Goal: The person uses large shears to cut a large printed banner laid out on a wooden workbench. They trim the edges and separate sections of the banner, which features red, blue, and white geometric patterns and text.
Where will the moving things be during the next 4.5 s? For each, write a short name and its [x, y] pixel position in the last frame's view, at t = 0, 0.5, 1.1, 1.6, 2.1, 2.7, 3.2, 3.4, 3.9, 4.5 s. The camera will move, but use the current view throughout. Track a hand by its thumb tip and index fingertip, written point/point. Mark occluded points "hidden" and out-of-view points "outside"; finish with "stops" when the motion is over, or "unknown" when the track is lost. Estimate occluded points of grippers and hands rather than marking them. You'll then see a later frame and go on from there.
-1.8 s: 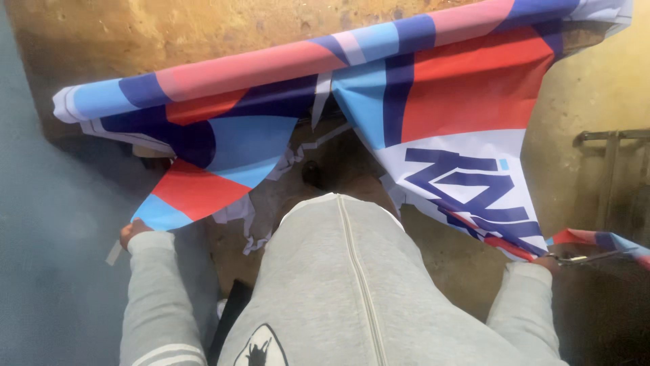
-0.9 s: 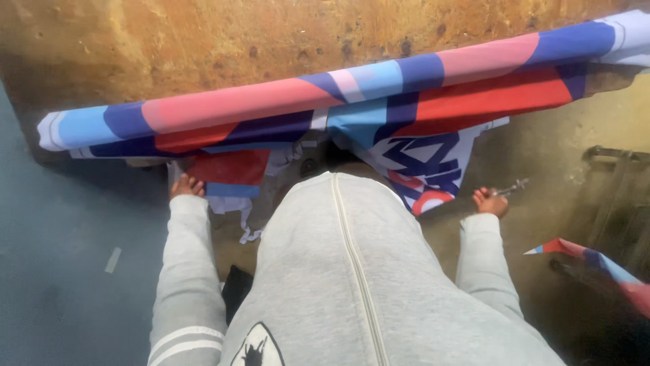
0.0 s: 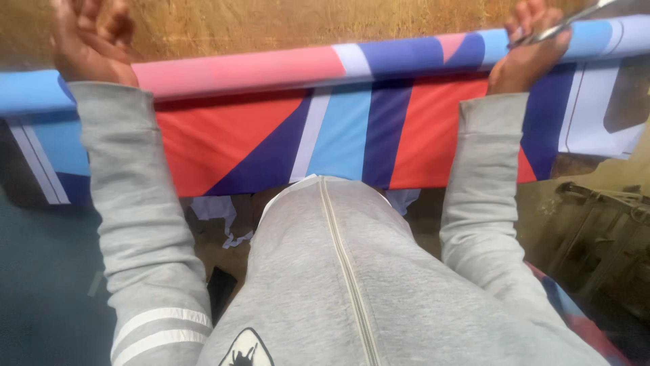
large metal shears: [564, 24] [422, 58] [412, 114] [373, 165] [303, 196] [264, 210] [237, 200] [208, 205] [126, 212] [98, 223]
red, blue and white printed banner: [330, 107] [312, 65] stops
left hand: [67, 14]/outside [181, 121]/[182, 115] [217, 173]/[216, 168] [215, 219]/[215, 214] [186, 233]/[188, 228] [171, 240]/[172, 236] [101, 201]/[97, 200] [63, 178]/[58, 181] [73, 173]/[77, 176] [63, 182]/[68, 184]
right hand: [550, 24]/[546, 24] [405, 109]/[410, 97] [399, 161]/[404, 150] [371, 203]/[372, 196] [303, 229]/[309, 232] [281, 242]/[288, 237] [249, 238]/[257, 234] [221, 242]/[226, 238] [137, 251]/[140, 251] [101, 259]/[104, 254]

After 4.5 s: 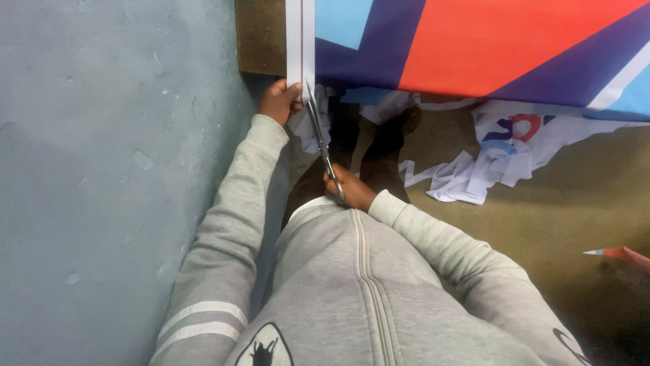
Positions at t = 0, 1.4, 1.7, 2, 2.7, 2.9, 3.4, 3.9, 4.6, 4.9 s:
large metal shears: [323, 145] [315, 111] [315, 110] [316, 110] [315, 82] [314, 80] [315, 49] [313, 16] [314, 5] [314, 3]
right hand: [323, 188]/[324, 183] [301, 145]/[307, 147] [303, 144]/[307, 150] [303, 146]/[306, 154] [305, 117]/[308, 126] [305, 116]/[307, 122] [305, 90]/[308, 96] [305, 58]/[309, 63] [302, 20]/[313, 28] [304, 19]/[313, 24]

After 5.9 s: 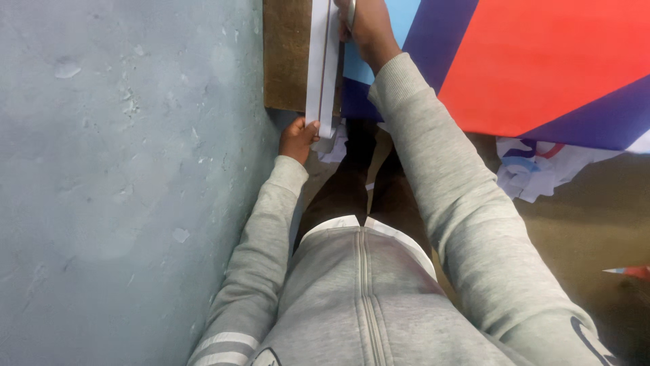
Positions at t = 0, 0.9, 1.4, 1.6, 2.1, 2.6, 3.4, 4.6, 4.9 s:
large metal shears: [351, 10] outside outside outside outside outside outside outside outside
left hand: [321, 126]/[322, 124] [335, 17]/outside [339, 33]/outside [338, 36]/outside [338, 39]/[332, 0] [338, 38]/outside [338, 43]/[331, 4] [336, 50]/[331, 12] [336, 51]/[331, 14]
right hand: [334, 7]/[348, 18] [336, 2]/[348, 8] outside outside outside outside outside outside outside

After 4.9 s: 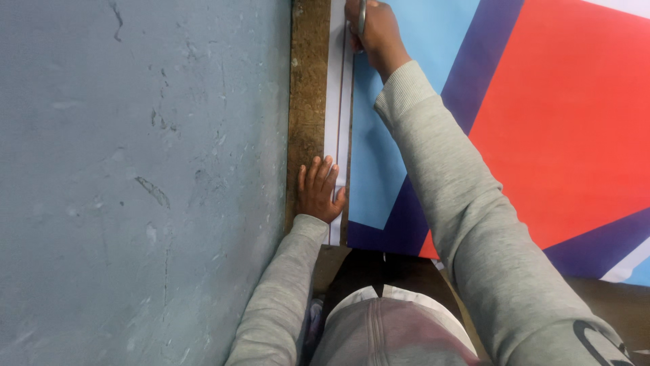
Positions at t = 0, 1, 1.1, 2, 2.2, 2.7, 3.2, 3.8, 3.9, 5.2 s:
large metal shears: [362, 14] outside outside [380, 220] [410, 266] [536, 313] [590, 318] [567, 307] [563, 302] [577, 285]
left hand: [343, 194]/[339, 173] [345, 194]/[339, 173] [345, 195]/[339, 173] [342, 187]/[340, 169] [341, 185]/[340, 166] [437, 249]/[435, 247] [558, 293]/[562, 286] [551, 287]/[564, 281] [552, 285]/[566, 280] [541, 282]/[552, 284]
right hand: [346, 19]/[357, 36] [347, 2]/[356, 10] [347, 1]/[358, 8] [380, 258]/[387, 258] [408, 303]/[415, 301] [510, 337]/[507, 337] [577, 353]/[581, 350] [543, 334]/[543, 334] [539, 328]/[539, 329] [551, 312]/[550, 317]

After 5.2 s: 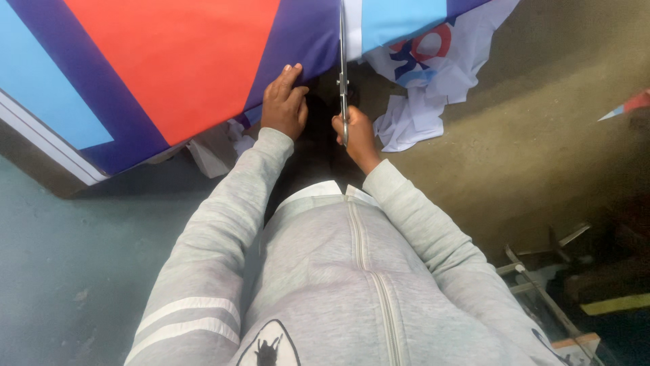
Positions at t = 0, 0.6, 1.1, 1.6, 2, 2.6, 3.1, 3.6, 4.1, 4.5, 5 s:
large metal shears: [343, 81] [342, 56] [342, 32] [340, 14] outside outside outside outside outside outside outside
left hand: [302, 101]/[309, 96] [304, 100]/[308, 95] [304, 99]/[308, 96] [304, 100]/[308, 96] [303, 102]/[307, 97] [299, 104]/[306, 98] [299, 107]/[306, 101] [298, 107]/[305, 101] [297, 107]/[305, 101] [299, 103]/[303, 98] outside
right hand: [336, 126]/[339, 130] [333, 101]/[336, 108] [333, 81]/[338, 89] [330, 67]/[333, 75] [330, 52]/[333, 60] [331, 19]/[337, 28] outside outside outside outside outside

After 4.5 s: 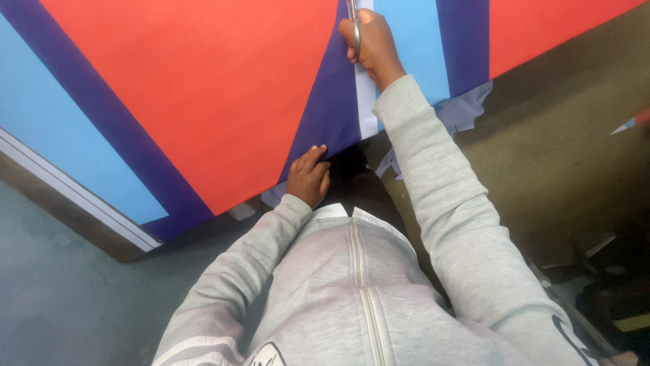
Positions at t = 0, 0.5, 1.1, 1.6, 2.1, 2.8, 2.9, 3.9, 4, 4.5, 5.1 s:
large metal shears: [355, 22] outside outside outside outside outside outside outside outside outside outside
left hand: [326, 172]/[329, 169] [264, 23]/outside [273, 24]/outside [274, 22]/outside [275, 32]/outside stops
right hand: [347, 34]/[353, 40] [342, 11]/[350, 15] outside outside outside outside outside outside outside outside outside

